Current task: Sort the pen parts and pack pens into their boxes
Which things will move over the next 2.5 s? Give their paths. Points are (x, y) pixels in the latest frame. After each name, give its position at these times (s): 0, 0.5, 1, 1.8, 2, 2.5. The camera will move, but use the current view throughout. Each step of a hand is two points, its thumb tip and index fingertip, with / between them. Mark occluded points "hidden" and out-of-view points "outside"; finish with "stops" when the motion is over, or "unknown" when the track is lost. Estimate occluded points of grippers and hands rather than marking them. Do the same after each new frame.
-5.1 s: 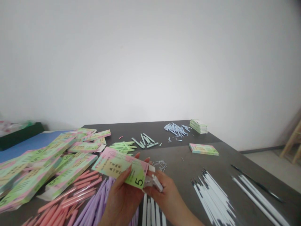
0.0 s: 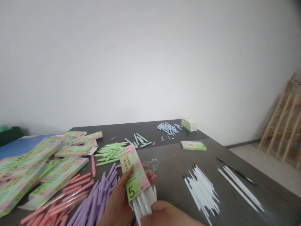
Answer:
green and pink pen box: (135, 173) (127, 172) (126, 173) (129, 179) stops
bunch of white pens: (143, 205) (137, 205) (125, 195) (127, 185) (126, 187) (129, 187)
left hand: (137, 169)/(143, 167) (134, 170)/(136, 167) (130, 170)/(137, 168) (132, 168)/(133, 173) (134, 169)/(132, 177) (135, 171)/(136, 177)
right hand: (142, 225)/outside (143, 225)/outside (127, 215)/(125, 189) (136, 195)/(132, 199) (135, 201)/(130, 199) (133, 199)/(132, 200)

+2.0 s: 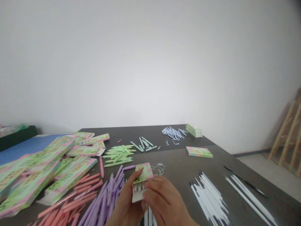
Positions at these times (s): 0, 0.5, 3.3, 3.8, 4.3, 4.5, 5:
white pen: hidden hidden (160, 222) (168, 220) (181, 218) (180, 210) (151, 207)

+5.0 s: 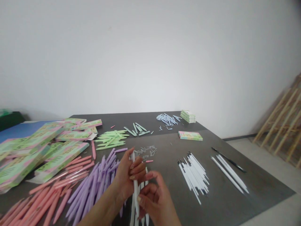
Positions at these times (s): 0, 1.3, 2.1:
white pen: (135, 183) (138, 184) (150, 180)
white pen: (147, 195) (158, 186) (155, 185)
left hand: (138, 149)/(131, 167) (145, 164)/(148, 158) (158, 172)/(155, 164)
right hand: (141, 193)/(145, 181) (155, 191)/(155, 177) (150, 203)/(156, 176)

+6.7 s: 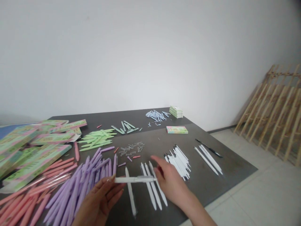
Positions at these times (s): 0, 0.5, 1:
white pen: (135, 180) (151, 180) (169, 178)
right hand: (155, 171)/(151, 158) (161, 172)/(156, 174) (164, 162)/(161, 158)

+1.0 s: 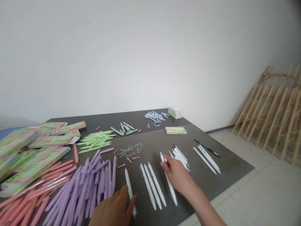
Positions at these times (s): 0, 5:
white pen: (168, 179) (160, 178)
right hand: (163, 162)/(160, 159) (205, 159)/(205, 152)

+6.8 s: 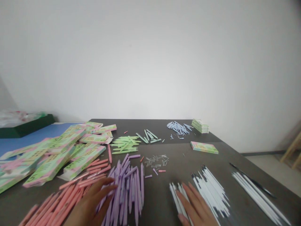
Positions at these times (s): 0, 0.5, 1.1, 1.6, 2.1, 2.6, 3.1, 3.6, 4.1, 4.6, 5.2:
purple pen: (142, 185) (142, 185) (145, 179) (144, 172) (138, 185) (138, 186) (140, 182) (144, 184) (150, 159) (155, 186) (156, 189)
purple pen: hidden hidden hidden (133, 173) (132, 183) (133, 184) (128, 167) (126, 174) (127, 172) (141, 189) (143, 189)
left hand: (111, 191)/(116, 183) (131, 172)/(131, 171) (131, 169)/(131, 167) (136, 160)/(137, 160) (141, 160)/(136, 156) (142, 160)/(137, 157) (143, 161)/(143, 156) (137, 157)/(133, 170) (138, 158)/(139, 152) (158, 185)/(162, 188) (160, 184)/(162, 186)
right hand: (181, 211)/(175, 192) (159, 172)/(151, 170) (145, 192)/(141, 190) (147, 186)/(144, 177) (138, 192)/(135, 200) (138, 194)/(132, 199) (140, 189)/(132, 201) (143, 205)/(140, 198) (157, 169)/(153, 163) (158, 160)/(159, 159) (157, 159)/(158, 159)

